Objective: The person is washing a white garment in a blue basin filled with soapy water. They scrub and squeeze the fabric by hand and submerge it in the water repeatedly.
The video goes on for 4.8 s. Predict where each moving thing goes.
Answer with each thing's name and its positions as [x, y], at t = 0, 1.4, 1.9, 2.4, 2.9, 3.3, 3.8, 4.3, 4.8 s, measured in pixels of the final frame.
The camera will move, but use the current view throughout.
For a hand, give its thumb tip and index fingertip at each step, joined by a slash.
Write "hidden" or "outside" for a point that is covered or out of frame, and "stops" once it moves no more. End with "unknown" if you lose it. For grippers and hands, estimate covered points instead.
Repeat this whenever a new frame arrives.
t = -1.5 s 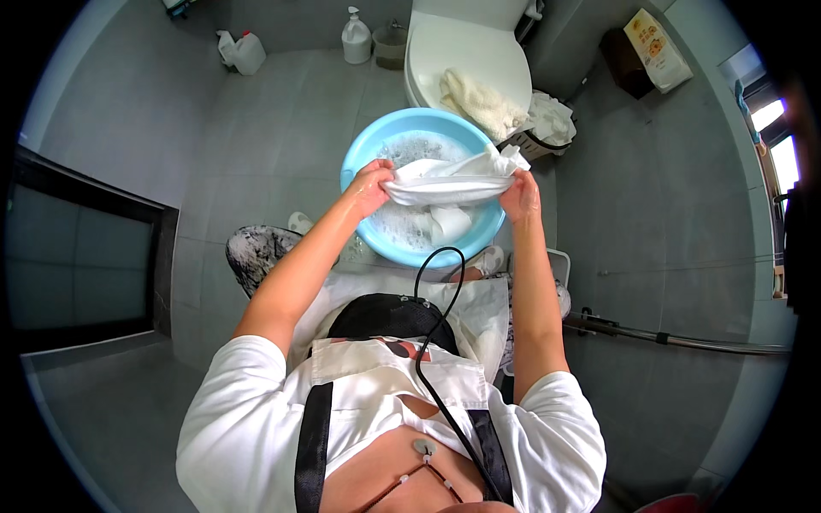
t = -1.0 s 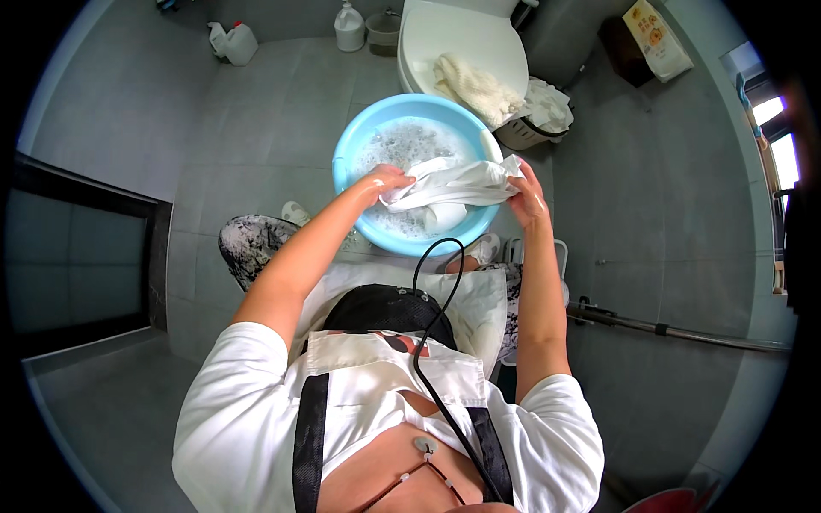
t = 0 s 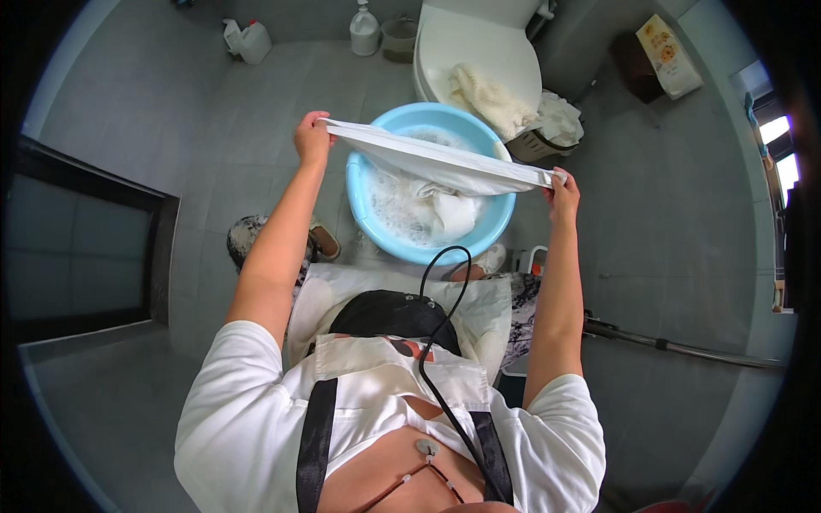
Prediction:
white garment: [440, 167] [448, 167] [430, 158] [423, 163] [428, 160] [431, 160] [457, 108] [445, 160] [449, 170]
left hand: [320, 120]/[329, 116] [356, 100]/[350, 98] [293, 101]/[291, 98] [296, 119]/[298, 111] [306, 114]/[302, 109] [288, 107]/[291, 102] [264, 20]/[269, 10] [289, 35]/[305, 27] [425, 98]/[436, 90]
right hand: [553, 175]/[555, 168] [540, 194]/[542, 172] [563, 189]/[556, 173] [527, 203]/[527, 196] [548, 181]/[541, 176] [562, 184]/[563, 176] [681, 122]/[672, 107] [638, 142]/[631, 123] [514, 131]/[514, 117]

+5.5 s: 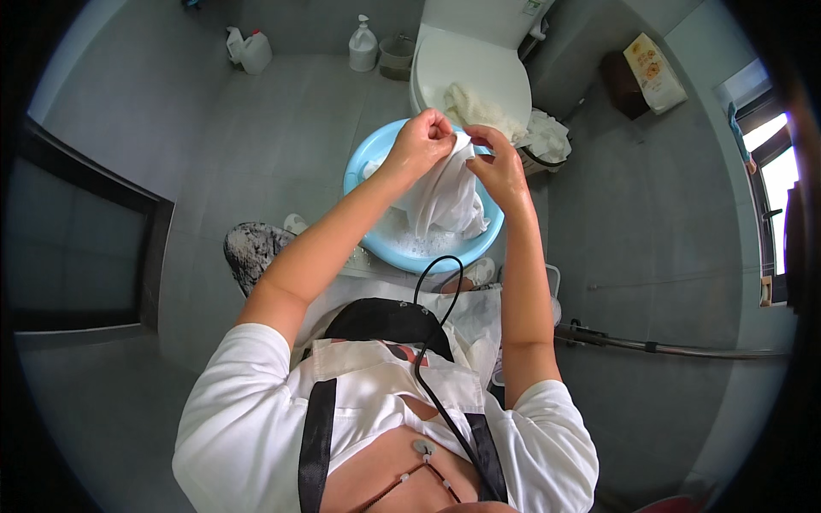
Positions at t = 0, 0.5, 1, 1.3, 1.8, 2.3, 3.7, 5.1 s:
white garment: [445, 192] [460, 175] [481, 141] [478, 150] [474, 156] [507, 101] [417, 209] [428, 194]
left hand: [455, 138]/[451, 134] [442, 189]/[433, 158] [399, 93]/[408, 98] [415, 124]/[422, 125] [415, 133]/[413, 130] outside [401, 185]/[398, 164] [391, 149]/[389, 142]
right hand: [468, 158]/[470, 135] [492, 119]/[499, 125] [606, 98]/[596, 100] [583, 90]/[572, 90] [574, 109]/[569, 111] [687, 69]/[678, 61] [433, 186]/[442, 174] [484, 167]/[482, 160]

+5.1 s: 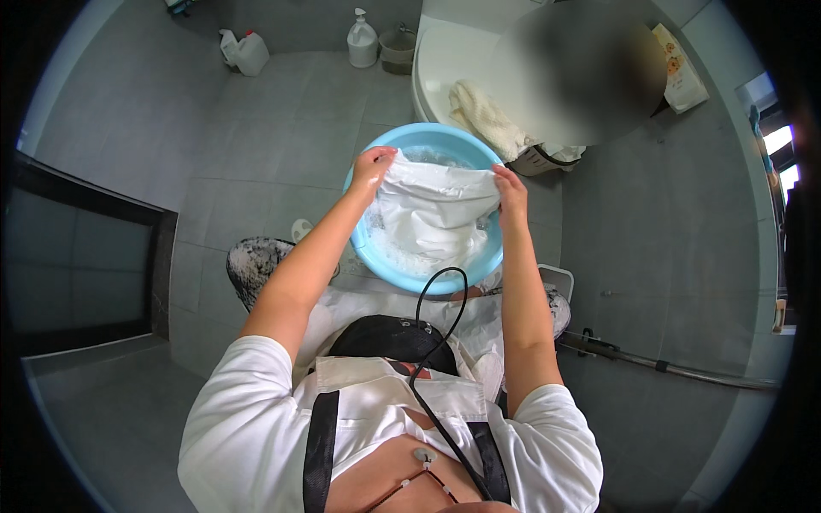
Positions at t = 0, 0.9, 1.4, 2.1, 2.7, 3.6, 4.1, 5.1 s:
white garment: [435, 205] [436, 212] [439, 210] [438, 206] [437, 236] [436, 208] [446, 213] [431, 215]
left hand: [395, 158]/[393, 150] [405, 160]/[418, 163] [434, 167]/[442, 174] [395, 147]/[403, 152] [417, 214]/[421, 202] [427, 167]/[443, 173] [439, 183]/[451, 190] [412, 171]/[417, 172]
right hand: [495, 176]/[493, 168] [476, 182]/[470, 183] [438, 183]/[448, 182] [480, 160]/[477, 166] [454, 213]/[459, 199] [424, 196]/[435, 188] [454, 177]/[460, 177] [466, 196]/[471, 187]

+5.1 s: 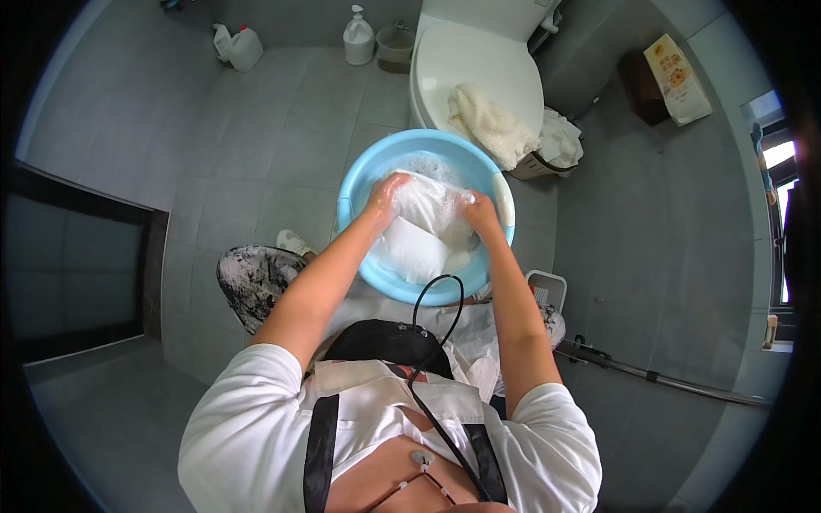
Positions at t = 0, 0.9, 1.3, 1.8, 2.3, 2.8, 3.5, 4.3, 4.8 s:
white garment: [423, 221] [428, 212] [429, 212] [421, 213] [428, 222] [414, 196] [424, 219] [432, 201] [432, 217]
left hand: [405, 175]/[409, 176] [421, 178]/[439, 184] [399, 161]/[410, 167] [413, 225]/[405, 185] [411, 185]/[415, 183] [412, 170]/[432, 173] [407, 178]/[398, 180] [419, 163]/[433, 172] [425, 173]/[443, 176]
right hand: [459, 201]/[464, 192] [425, 188]/[434, 189] [473, 180]/[470, 185] [428, 228]/[443, 202] [465, 182]/[460, 182] [408, 206]/[421, 188] [452, 194]/[464, 188] [431, 197]/[437, 182] [439, 187]/[449, 181]

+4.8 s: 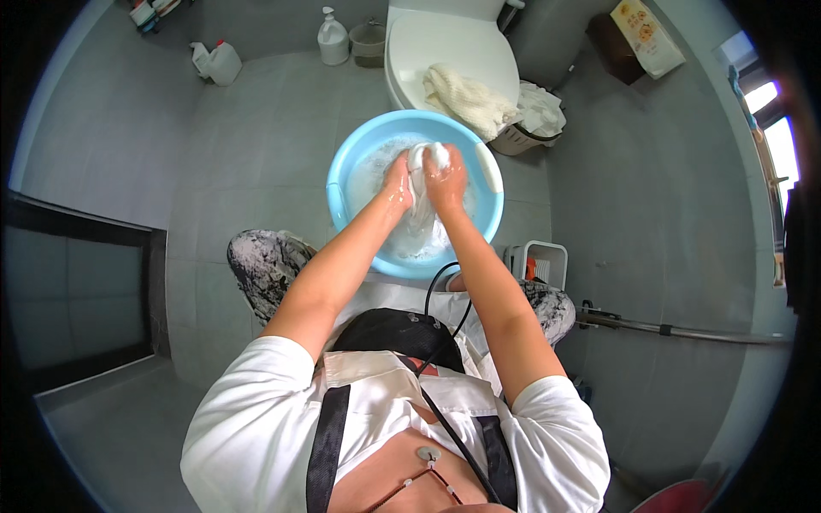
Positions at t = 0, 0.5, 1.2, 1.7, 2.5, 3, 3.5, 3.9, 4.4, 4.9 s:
white garment: [422, 186] [420, 207] [399, 233] [391, 201] [402, 223] [391, 250] [402, 225] [395, 208] [384, 207] [402, 233]
left hand: [411, 148]/[429, 150] [397, 156]/[420, 170] [393, 193]/[394, 188] [396, 177]/[411, 188] [391, 186]/[401, 194] [376, 236]/[393, 205] [389, 188]/[394, 192] [389, 174]/[404, 183] [398, 189]/[413, 194] [392, 195]/[389, 185]
right hand: [424, 157]/[433, 151] [460, 174]/[455, 182] [412, 214]/[428, 218] [368, 211]/[373, 193] [433, 188]/[443, 194] [399, 246]/[409, 211] [440, 197]/[437, 199] [384, 209]/[408, 188] [384, 209]/[397, 195] [430, 206]/[448, 191]

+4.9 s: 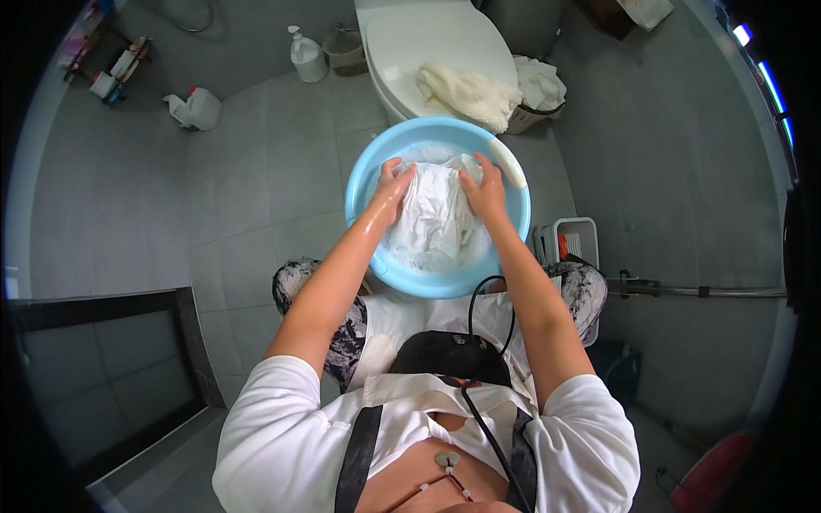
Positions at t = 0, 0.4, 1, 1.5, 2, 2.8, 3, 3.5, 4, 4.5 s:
left hand: [418, 175]/[411, 163] [414, 225]/[417, 186] [409, 156]/[419, 159] [425, 165]/[436, 171] [424, 168]/[427, 174] [420, 186]/[422, 172] [410, 161]/[426, 160] [426, 172]/[443, 178] [426, 180]/[417, 167] [426, 211]/[418, 184]
right hand: [458, 177]/[473, 158] [437, 222]/[444, 189] [448, 187]/[450, 165] [438, 182]/[441, 178] [459, 170]/[466, 169] [455, 191]/[458, 167] [451, 189]/[457, 158] [431, 182]/[439, 178] [458, 181]/[469, 158] [453, 201]/[454, 186]

